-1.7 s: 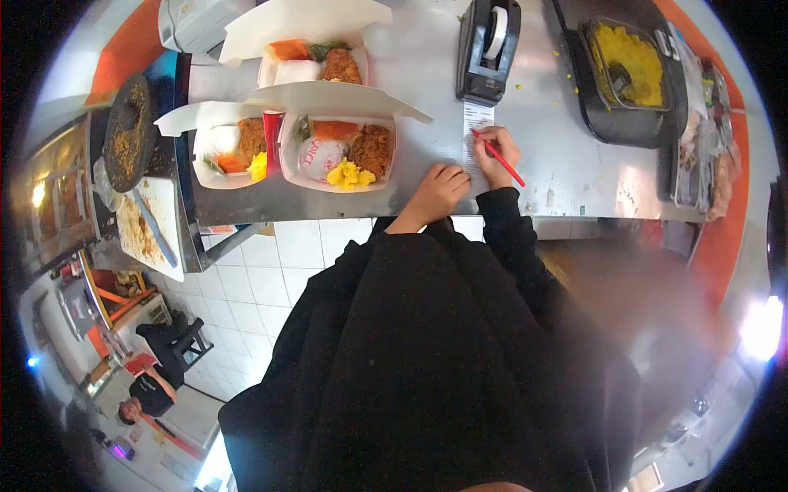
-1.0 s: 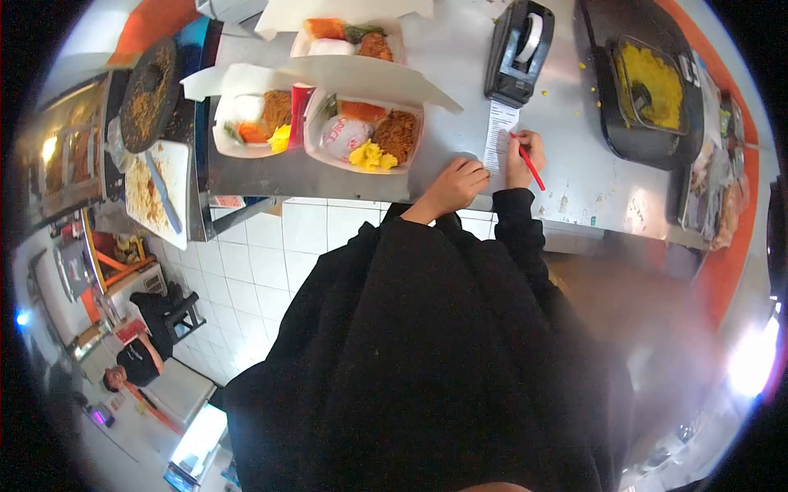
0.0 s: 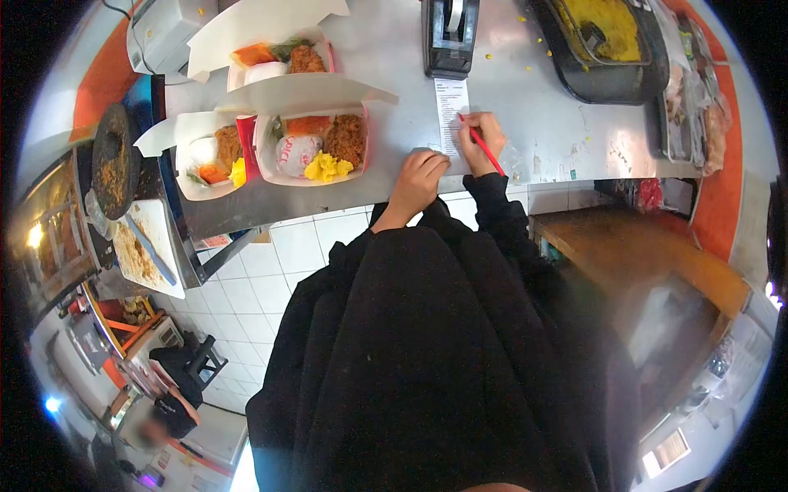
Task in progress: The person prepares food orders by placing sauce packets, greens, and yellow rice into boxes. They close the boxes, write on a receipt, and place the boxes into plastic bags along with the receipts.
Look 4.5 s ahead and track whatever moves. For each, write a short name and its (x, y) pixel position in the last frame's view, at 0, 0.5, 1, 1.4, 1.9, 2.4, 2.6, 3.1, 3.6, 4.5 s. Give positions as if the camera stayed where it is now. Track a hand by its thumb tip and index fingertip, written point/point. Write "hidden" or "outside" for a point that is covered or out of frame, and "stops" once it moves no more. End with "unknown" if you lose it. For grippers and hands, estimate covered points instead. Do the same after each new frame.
red pen: (483, 145) (478, 163) (492, 158) (489, 155) (483, 167) (502, 174) (489, 172) (483, 176) (486, 157) (490, 124)
white and red chicken meal box: (313, 145) (313, 145) (313, 145) (313, 145) (313, 145) (313, 145) (313, 145) (313, 145) (313, 145) (353, 144)
left hand: (439, 174)/(446, 161) (438, 176)/(445, 168) (435, 178)/(441, 169) (434, 182)/(435, 173) (440, 176)/(443, 169) (438, 176)/(444, 169) (438, 176)/(445, 168) (437, 176)/(444, 168) (358, 192)/(359, 186) (303, 177)/(292, 144)
right hand: (465, 121)/(469, 125) (464, 135)/(468, 135) (471, 135)/(476, 133) (467, 134)/(471, 133) (465, 147)/(468, 147) (480, 150)/(483, 153) (469, 152)/(474, 154) (464, 156)/(467, 155) (438, 107)/(468, 73) (401, 126)/(386, 120)

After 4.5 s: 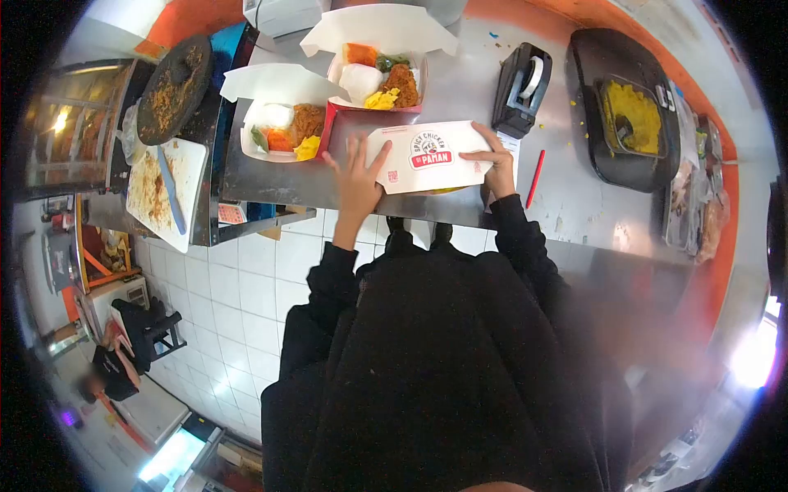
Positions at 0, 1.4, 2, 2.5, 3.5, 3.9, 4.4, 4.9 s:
white and red chicken meal box: (284, 129) (284, 129) (284, 129) (284, 129) (292, 132) (291, 159) (433, 149) (437, 147)
left hand: (374, 172)/(384, 138) (404, 188)/(407, 158) (440, 177)/(441, 176) (435, 179)/(439, 176) (248, 126)/(245, 131) (237, 173)/(240, 184) (395, 155)/(379, 157) (397, 158)/(415, 138)
right hand: (470, 158)/(463, 148) (464, 183)/(451, 150) (534, 108)/(526, 111) (515, 151)/(514, 152) (447, 168)/(456, 137) (447, 163)/(450, 135) (492, 140)/(488, 131) (487, 137)/(472, 121)

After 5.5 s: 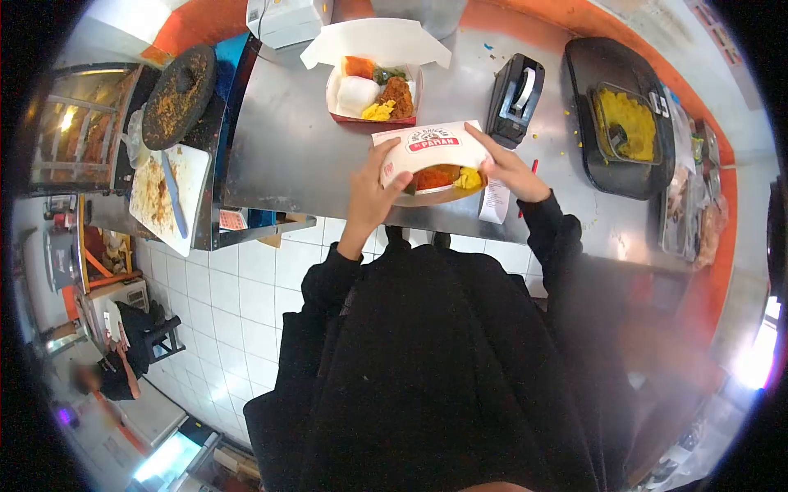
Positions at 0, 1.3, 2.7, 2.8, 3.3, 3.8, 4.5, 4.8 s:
white and red chicken meal box: (433, 160) (432, 156) (434, 177) stops
white and red chicken meal box: (374, 93) (374, 93) (384, 79) (380, 74) (387, 74) (385, 72) (396, 65) (407, 63)
left hand: (410, 169)/(398, 139) (430, 192)/(434, 186) (337, 90)/(336, 88) (330, 84)/(324, 74) (344, 64)/(352, 49) (367, 95)/(363, 68) (392, 86)/(398, 79) (409, 81)/(410, 77)
right hand: (475, 169)/(468, 123) (508, 134)/(510, 141) (416, 48)/(405, 32) (418, 55)/(400, 46) (420, 60)/(406, 42) (415, 84)/(400, 58) (532, 106)/(537, 106) (519, 119)/(512, 123)

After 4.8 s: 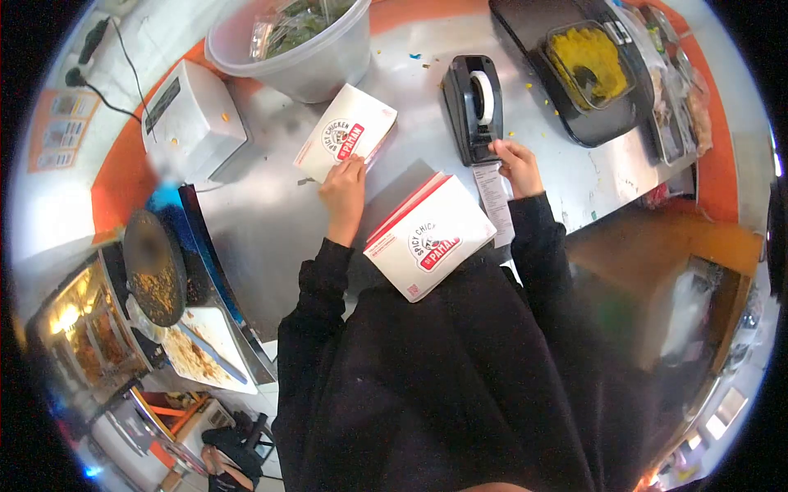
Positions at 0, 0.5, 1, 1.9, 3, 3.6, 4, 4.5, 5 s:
paper receipt: (492, 204) (492, 204) (492, 204) (492, 204) (569, 221) (446, 258) (438, 240) (480, 270) (674, 368)
white and red chicken meal box: (346, 135) (343, 136) (340, 137) (414, 216) (432, 234) (432, 234) (433, 238) (476, 272) (668, 360)
left hand: (362, 162)/(361, 158) (358, 165)/(357, 155) (357, 162)/(355, 145) (428, 261)/(407, 196) (555, 214)/(538, 193) (445, 264)/(434, 239) (378, 261)/(372, 236) (419, 194)/(432, 186) (668, 315)/(663, 320)
right hand: (496, 145)/(489, 150) (487, 167)/(488, 165) (365, 141)/(363, 125) (491, 139)/(489, 138) (614, 219)/(607, 216) (460, 233)/(436, 162) (483, 221)/(451, 190) (533, 275)/(506, 219) (669, 382)/(673, 352)

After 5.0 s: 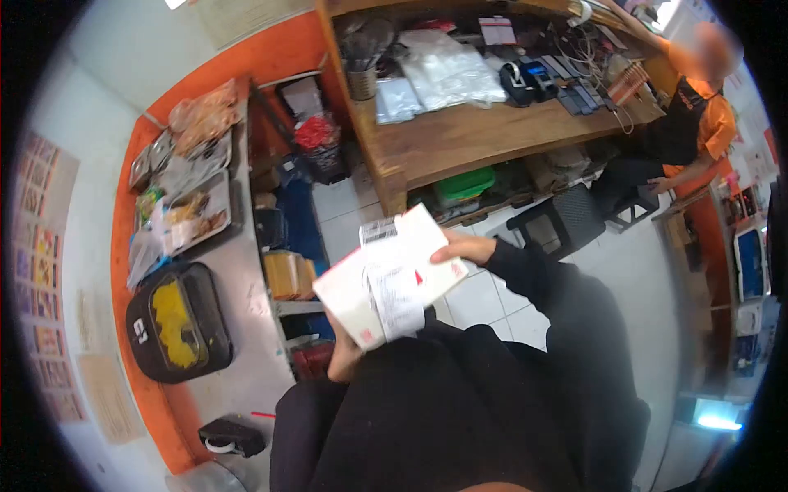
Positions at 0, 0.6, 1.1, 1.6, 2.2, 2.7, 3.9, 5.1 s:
paper receipt: (392, 277) (426, 103) (421, 95) stops
white and red chicken meal box: (389, 277) (424, 100) stops
clear plastic bag: (446, 71) (446, 71) (451, 74) (454, 73) (459, 74) (467, 67) (624, 91) (597, 69)
left hand: (335, 279)/(358, 262) (378, 110)/(393, 114) (347, 127)/(351, 131) (487, 73)/(487, 74) (474, 99)/(466, 94) (459, 101)/(438, 104) (591, 122)/(590, 116) (537, 70)/(565, 76)
right hand: (429, 260)/(404, 222) (449, 86)/(440, 96) (466, 93)/(467, 90) (461, 85)/(459, 79) (466, 83)/(467, 84) (472, 84)/(475, 86) (646, 93)/(638, 93) (635, 93)/(634, 94)

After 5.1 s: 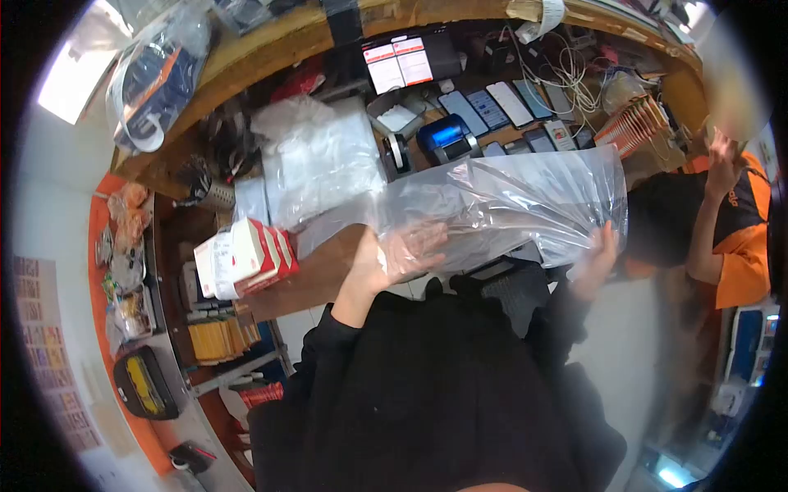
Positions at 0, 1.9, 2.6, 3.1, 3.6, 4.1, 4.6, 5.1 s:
paper receipt: (222, 262) (222, 262) (222, 262) (222, 262) (219, 248) (299, 167) stops
white and red chicken meal box: (267, 255) (267, 255) (267, 255) (267, 255) (267, 255) (267, 255) (224, 227) (367, 249)
white and red chicken meal box: (229, 258) (229, 258) (229, 258) (229, 258) (223, 251) (301, 171) stops
clear plastic bag: (492, 212) (375, 274) (413, 256) (315, 269) (299, 272) (299, 240) (338, 233) (230, 263)
left hand: (366, 209)/(430, 209) (277, 264)/(260, 257) (364, 306)/(357, 289) (304, 293)/(296, 283) (296, 301)/(286, 274) (295, 286)/(301, 256) (302, 281)/(307, 258) (203, 280)/(219, 241)
right hand: (609, 223)/(606, 224) (434, 258)/(419, 242) (457, 241)/(461, 218) (365, 278)/(358, 273) (227, 269)/(192, 235) (260, 211)/(230, 178) (197, 258)/(184, 199) (315, 248)/(340, 211)

